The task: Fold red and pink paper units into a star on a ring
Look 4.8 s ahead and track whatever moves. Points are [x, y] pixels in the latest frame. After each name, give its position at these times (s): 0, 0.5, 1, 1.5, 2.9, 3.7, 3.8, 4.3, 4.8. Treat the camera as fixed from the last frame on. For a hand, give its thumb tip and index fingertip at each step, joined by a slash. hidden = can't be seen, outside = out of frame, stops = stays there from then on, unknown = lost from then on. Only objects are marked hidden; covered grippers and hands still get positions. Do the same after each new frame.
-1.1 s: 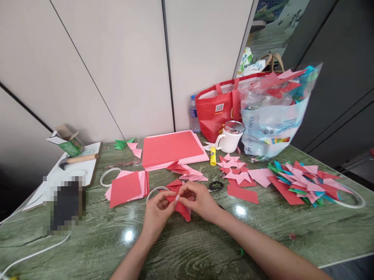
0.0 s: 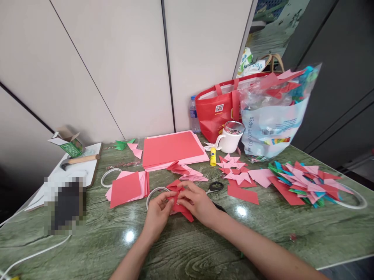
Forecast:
red folded paper unit: [179, 205] [175, 202] [176, 201] [176, 201] [178, 203] [178, 202] [177, 202] [177, 200] [173, 191]
left hand: [178, 198]/[178, 194] [176, 199]/[180, 192] [176, 199]/[180, 191] [177, 198]/[179, 191] [176, 198]/[178, 191] [176, 197]/[178, 191] [176, 197]/[177, 191] [176, 198]/[177, 191] [168, 191]/[167, 185]
right hand: [179, 199]/[177, 201] [180, 200]/[177, 202] [179, 199]/[178, 201] [181, 197]/[179, 199] [181, 199]/[179, 201] [181, 196]/[178, 199] [180, 197]/[178, 200] [181, 199]/[179, 200] [196, 204]/[193, 209]

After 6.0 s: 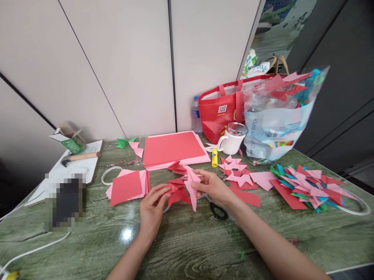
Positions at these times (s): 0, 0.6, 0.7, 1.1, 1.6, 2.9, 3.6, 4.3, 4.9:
red folded paper unit: [178, 194] [179, 197] [178, 199] [178, 201] [178, 201] [178, 203] stops
pink folded paper unit: [192, 185] [187, 187] [185, 188] [184, 190] [185, 190] [184, 193] stops
right hand: [189, 185]/[187, 178] [184, 185]/[184, 179] [183, 186]/[185, 180] [183, 189]/[183, 183] [185, 189]/[188, 180] [184, 191]/[187, 186] [182, 192]/[187, 187] stops

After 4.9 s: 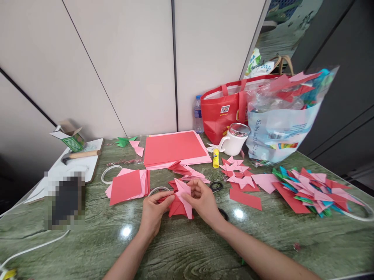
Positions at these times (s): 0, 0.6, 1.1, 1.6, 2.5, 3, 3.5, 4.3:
right hand: [182, 194]/[188, 187] [181, 197]/[188, 193] [180, 199]/[185, 179] [179, 198]/[180, 189] [181, 198]/[180, 191] [180, 198]/[180, 191] [180, 199]/[179, 189] [176, 204]/[176, 194]

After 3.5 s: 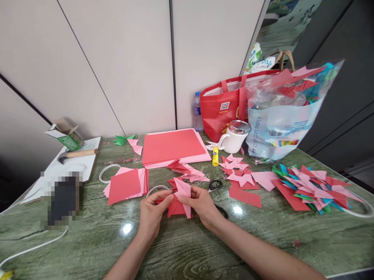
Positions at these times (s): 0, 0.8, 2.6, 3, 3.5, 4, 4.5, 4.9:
red folded paper unit: [176, 205] [176, 209] [177, 194] [172, 187] [173, 185] [179, 199] [182, 205] [179, 213]
pink folded paper unit: [183, 194] [184, 196] [180, 185] [183, 191] [184, 192] [182, 185] [184, 189] [182, 197]
left hand: [174, 196]/[172, 192] [175, 197]/[173, 193] [170, 192]/[165, 191] [168, 194]/[167, 196] [168, 195]/[167, 195] [174, 196]/[169, 196] [179, 198]/[177, 192] [181, 200]/[183, 197]

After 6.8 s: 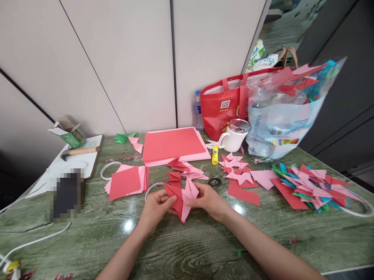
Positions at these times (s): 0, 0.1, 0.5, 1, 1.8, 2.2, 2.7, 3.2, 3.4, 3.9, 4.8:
red folded paper unit: [176, 200] [177, 200] [179, 198] [180, 199] [185, 189] [186, 190] [184, 195] [185, 190] stops
pink folded paper unit: [189, 197] [190, 197] [192, 196] [193, 197] [197, 190] [198, 191] [196, 192] [198, 190] stops
red folded paper unit: [178, 165] [178, 165] [178, 165] [176, 164] [171, 180] [171, 184] [174, 192] [167, 193] [171, 193] stops
left hand: [181, 197]/[181, 196] [181, 198]/[181, 197] [172, 188]/[174, 190] [177, 163]/[176, 161] [167, 181]/[165, 176] [170, 185]/[166, 182] [178, 191]/[176, 186] [173, 186]/[164, 175] [175, 188]/[168, 182] stops
right hand: [185, 203]/[183, 191] [185, 200]/[184, 193] [185, 196]/[187, 189] [186, 197]/[187, 190] [192, 186]/[190, 176] [191, 187]/[189, 178] [188, 193]/[187, 186] [190, 187]/[191, 181] stops

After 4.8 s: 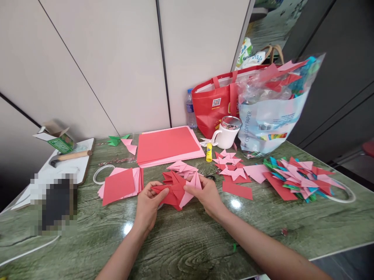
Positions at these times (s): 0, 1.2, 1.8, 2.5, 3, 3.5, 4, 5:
red folded paper unit: [168, 194] [143, 178] [137, 181] stops
white tape roll: [152, 198] [152, 198] [154, 194] [160, 199] [158, 193] [162, 191] [170, 195] [172, 194]
black-handled scissors: [209, 181] [209, 181] [209, 181] [215, 213] [197, 225] [188, 225] [185, 225] [192, 199]
left hand: [170, 189]/[162, 185] [144, 175]/[136, 167] [161, 198]/[162, 186] [165, 196]/[162, 177] [162, 190]/[157, 189] [165, 197]/[158, 196] [170, 205]/[165, 204] [164, 189]/[161, 186]
right hand: [184, 186]/[185, 181] [187, 184]/[192, 167] [209, 170]/[202, 162] [231, 215]/[221, 210] [209, 232]/[188, 218] [200, 213]/[179, 230] [189, 213]/[175, 230] [181, 200]/[184, 198]

